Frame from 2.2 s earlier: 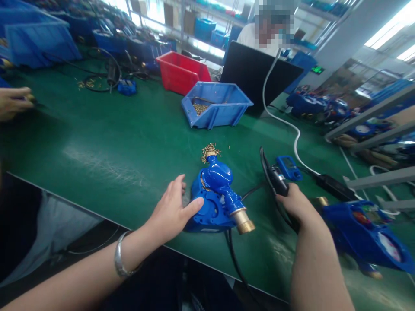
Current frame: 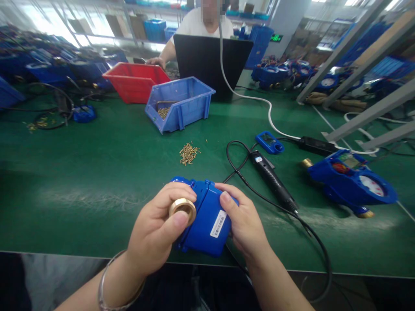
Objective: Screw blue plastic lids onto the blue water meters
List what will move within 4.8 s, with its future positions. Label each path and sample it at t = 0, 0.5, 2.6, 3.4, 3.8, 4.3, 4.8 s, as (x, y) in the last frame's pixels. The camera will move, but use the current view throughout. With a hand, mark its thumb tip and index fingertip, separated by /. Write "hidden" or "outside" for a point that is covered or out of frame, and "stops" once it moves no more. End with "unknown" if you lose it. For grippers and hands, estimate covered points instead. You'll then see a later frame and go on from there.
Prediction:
blue water meter: (200, 216) (196, 216) (74, 124) stops
blue water meter: (350, 180) (350, 180) (355, 184) (206, 196) (188, 200) (188, 194) (189, 189)
left hand: (184, 211)/(194, 205) (169, 195)/(178, 181) unknown
right hand: (219, 192)/(212, 187) (221, 203)/(205, 178) (366, 182)/(363, 176) (215, 187)/(225, 178) (216, 181)/(222, 173) (261, 151)/(267, 141) (266, 150)/(270, 141)

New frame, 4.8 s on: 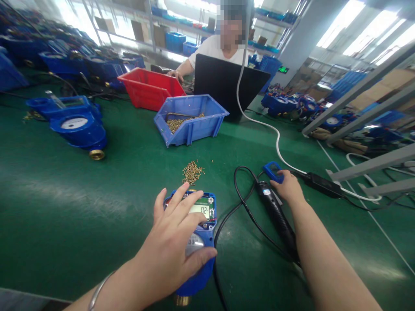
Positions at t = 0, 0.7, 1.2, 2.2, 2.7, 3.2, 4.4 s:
blue water meter: (195, 235) (184, 228) (184, 228) (184, 228) (184, 228) (187, 242) (184, 242)
blue plastic lid with window: (274, 172) (263, 245) (241, 277) outside outside (190, 201) (188, 207)
left hand: (210, 242)/(205, 223) (261, 266)/(250, 188) (238, 223)/(229, 232) (237, 293)/(226, 270) outside/(230, 277) (180, 224)/(168, 191) (181, 212)/(176, 194)
right hand: (272, 181)/(277, 173) (293, 249)/(250, 224) (269, 271)/(226, 259) outside/(211, 288) outside/(210, 257) (197, 216)/(191, 178) (192, 230)/(186, 194)

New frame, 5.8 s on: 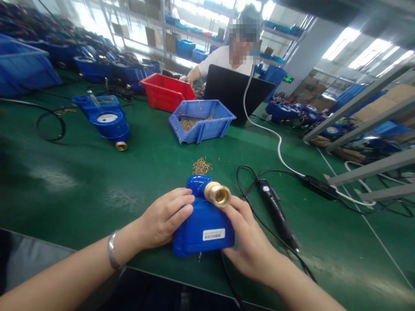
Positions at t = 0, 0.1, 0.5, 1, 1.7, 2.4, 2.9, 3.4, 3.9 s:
blue water meter: (203, 218) (200, 218) (195, 223) (195, 223) (189, 217) (185, 200) stops
small brass screw: hidden hidden hidden hidden hidden (205, 180) (199, 194) hidden hidden
left hand: (183, 222)/(193, 210) (177, 218)/(186, 206) (182, 219)/(194, 215) (188, 226)/(196, 214) (182, 218)/(191, 210) (175, 199)/(184, 197) (175, 200)/(185, 197) (175, 199)/(183, 198) (176, 200)/(183, 200)
right hand: (227, 234)/(217, 200) (224, 239)/(215, 209) (211, 256)/(203, 247) (204, 248)/(197, 245) (197, 217)/(183, 214) (207, 180)/(207, 180) (200, 197)/(202, 193) (199, 174)/(200, 175) (209, 176)/(212, 178)

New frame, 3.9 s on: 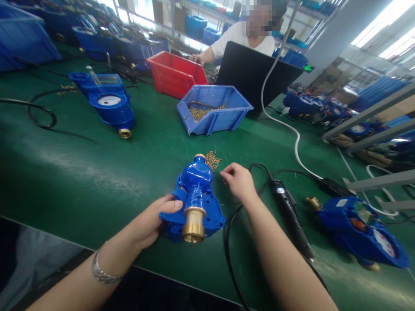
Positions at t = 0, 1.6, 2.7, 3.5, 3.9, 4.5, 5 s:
blue water meter: (195, 199) (218, 217) (224, 220) (224, 221) (226, 221) stops
black electric screwdriver: (292, 219) hidden (309, 184) (327, 190) (378, 292) (344, 256) (344, 254)
left hand: (186, 202)/(193, 200) (213, 220)/(216, 214) (218, 217)/(214, 208) (220, 223)/(218, 214) (220, 223)/(219, 215) (223, 225)/(216, 214) (223, 225)/(216, 212)

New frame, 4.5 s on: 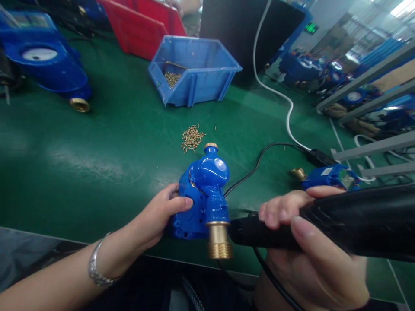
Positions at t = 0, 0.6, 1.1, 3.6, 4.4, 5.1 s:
blue water meter: (205, 199) (202, 201) (194, 208) (216, 214) (214, 205) (215, 215)
black electric screwdriver: (327, 223) (327, 223) (321, 299) hidden (279, 155) (292, 151)
left hand: (197, 200)/(196, 190) (197, 200)/(195, 188) (193, 199)/(193, 191) (201, 188)/(196, 168) (203, 199)/(195, 184) (195, 174)/(190, 172)
right hand: (295, 213)/(317, 191) (285, 211)/(305, 184) (262, 295)/(245, 237) unknown

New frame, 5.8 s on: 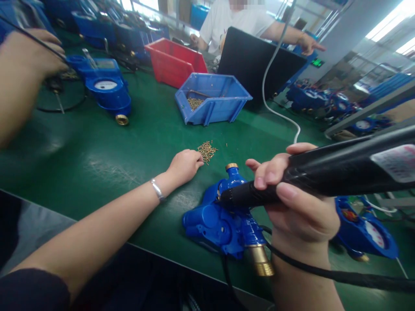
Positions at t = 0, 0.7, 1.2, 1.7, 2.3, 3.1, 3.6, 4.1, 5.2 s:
blue water meter: (224, 218) (224, 218) (224, 218) (225, 213) (225, 208) (222, 198) (231, 197) (226, 184) (236, 234)
black electric screwdriver: (318, 173) hidden hidden (304, 239) (264, 225) (279, 204) (281, 201) (297, 214) (297, 214)
left hand: (202, 163)/(201, 166) (206, 227)/(200, 240) (204, 226)/(200, 233) (216, 208)/(213, 208) (214, 208)/(209, 202) (215, 194)/(209, 192) (231, 200)/(231, 172) (259, 242)/(256, 222) (227, 222)/(236, 205)

